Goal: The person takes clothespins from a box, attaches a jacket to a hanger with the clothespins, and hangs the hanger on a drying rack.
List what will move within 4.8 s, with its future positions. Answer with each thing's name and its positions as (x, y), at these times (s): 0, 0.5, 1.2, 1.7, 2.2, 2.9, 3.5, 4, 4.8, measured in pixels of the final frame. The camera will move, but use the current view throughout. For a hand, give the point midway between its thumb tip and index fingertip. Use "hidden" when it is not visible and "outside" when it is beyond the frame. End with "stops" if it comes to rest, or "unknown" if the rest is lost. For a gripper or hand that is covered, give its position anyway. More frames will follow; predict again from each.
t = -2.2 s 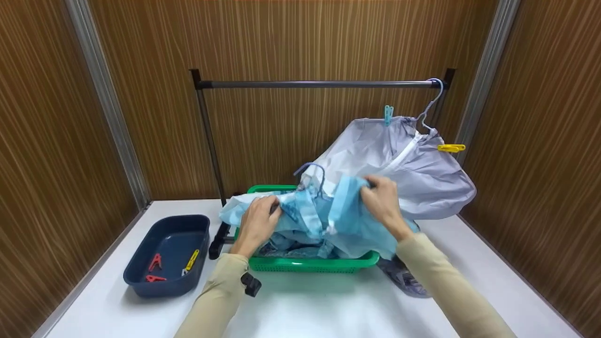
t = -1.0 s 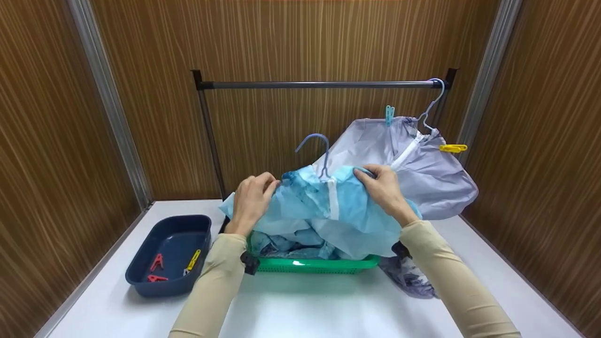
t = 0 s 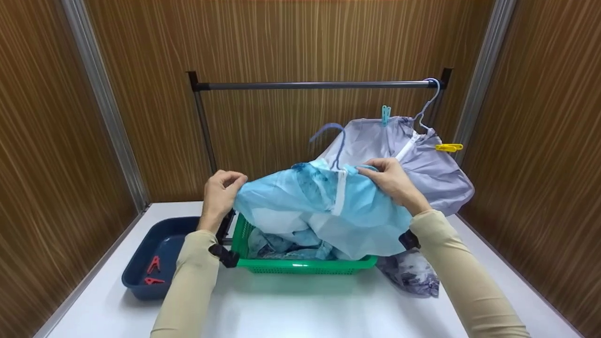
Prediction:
blue clothes hanger: (336, 162) (331, 159) (312, 146) (308, 148) (316, 150) (322, 155) (323, 157) (319, 159) (317, 160)
left hand: (251, 175) (274, 188) (260, 184) (258, 185) (251, 183) (227, 204) (206, 225) (186, 250) (199, 251)
right hand: (362, 169) (363, 166) (387, 173) (391, 178) (398, 182) (402, 192) (403, 194) stops

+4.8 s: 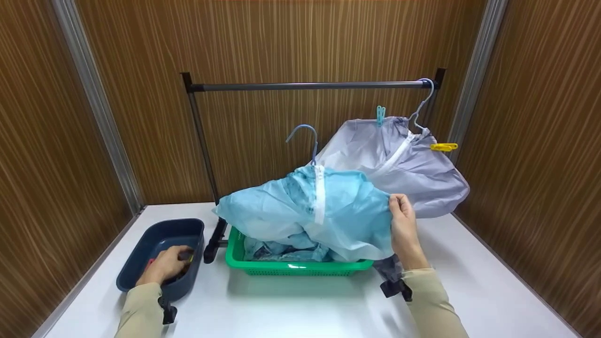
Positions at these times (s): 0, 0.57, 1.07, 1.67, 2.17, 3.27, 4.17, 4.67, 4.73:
red clothespin: (151, 261) hidden hidden hidden (171, 245) (182, 218) (230, 191) (268, 181) (273, 181)
left hand: (196, 254) (176, 257) (175, 260) (180, 261) (182, 242) (183, 209) (231, 184) (271, 180) (276, 179)

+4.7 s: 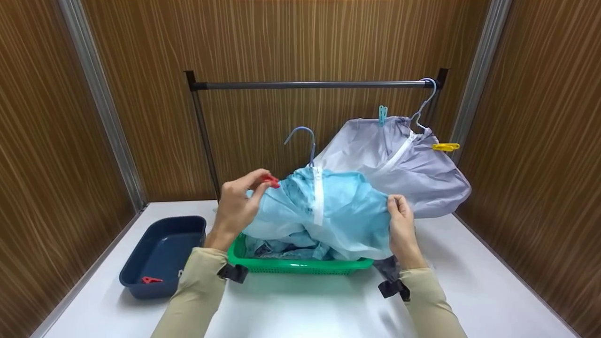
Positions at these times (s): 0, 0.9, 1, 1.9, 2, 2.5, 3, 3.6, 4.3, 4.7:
light blue jacket: (314, 211) (322, 216) (322, 217) (325, 223) (324, 223) (325, 221) (314, 212) stops
red clothespin: (270, 181) (341, 177) (348, 176) (350, 186) (351, 185) (354, 180) stops
left hand: (277, 178) (350, 172) (355, 172) (351, 184) (353, 183) (354, 178) (315, 181) (267, 204) (226, 222) (201, 230)

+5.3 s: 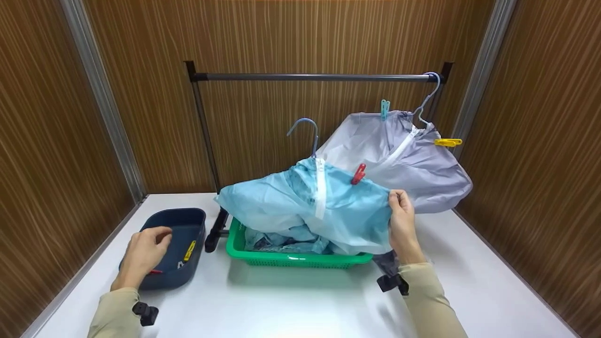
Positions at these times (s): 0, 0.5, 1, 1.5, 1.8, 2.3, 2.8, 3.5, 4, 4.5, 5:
red clothespin: (156, 272) (156, 272) (164, 266) (171, 260) (169, 260) (166, 260) stops
gray clothespin: (180, 265) (180, 265) (180, 265) (180, 265) (180, 265) (176, 251) (173, 237) (183, 214) (201, 194) (240, 176) (267, 174)
left hand: (177, 231) (166, 255) unknown

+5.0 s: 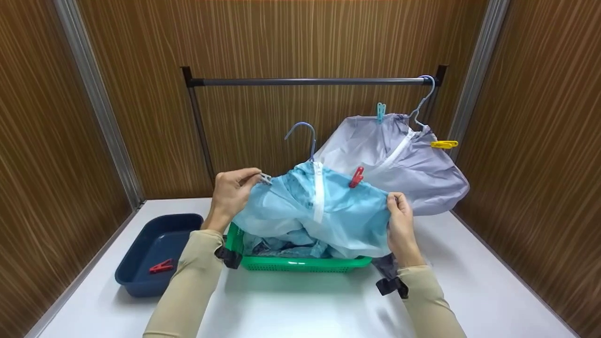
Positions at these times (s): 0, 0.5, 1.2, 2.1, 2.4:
light blue jacket: (313, 207) (312, 208) (315, 207) (328, 194) (347, 183)
blue clothes hanger: (312, 158) (311, 159) (314, 155) (347, 124) (382, 108)
red clothespin: (357, 177) (358, 177) (359, 175) (385, 160) (413, 148)
gray clothespin: (265, 178) (267, 182) (264, 173) (291, 138) (326, 115)
left hand: (267, 173) (272, 175) (261, 183) (260, 192) (262, 218)
right hand: (393, 195) (395, 194) (395, 193) (409, 182) (430, 175)

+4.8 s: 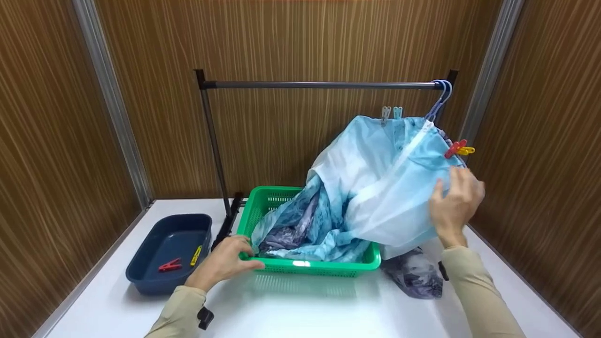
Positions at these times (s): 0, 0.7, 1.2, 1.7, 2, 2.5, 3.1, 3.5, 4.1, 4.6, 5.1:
light blue jacket: (385, 182) (389, 181) (389, 181) (389, 183) (390, 182) (393, 183) (394, 184) (394, 184) (406, 181) stops
green plastic basket: (310, 232) (310, 232) (310, 232) (310, 232) (310, 232) (310, 232) (310, 232) (310, 232) (303, 230) (297, 227) (296, 227)
left hand: (266, 259) (265, 260) (265, 260) (264, 260) (266, 259) (266, 261) (266, 260) (265, 260) (261, 259) (254, 256) (254, 256)
right hand: (447, 171) (332, 207) (294, 211) (300, 235) (318, 240) (341, 238) (351, 235) (351, 215) (382, 185) (392, 196) (370, 200)

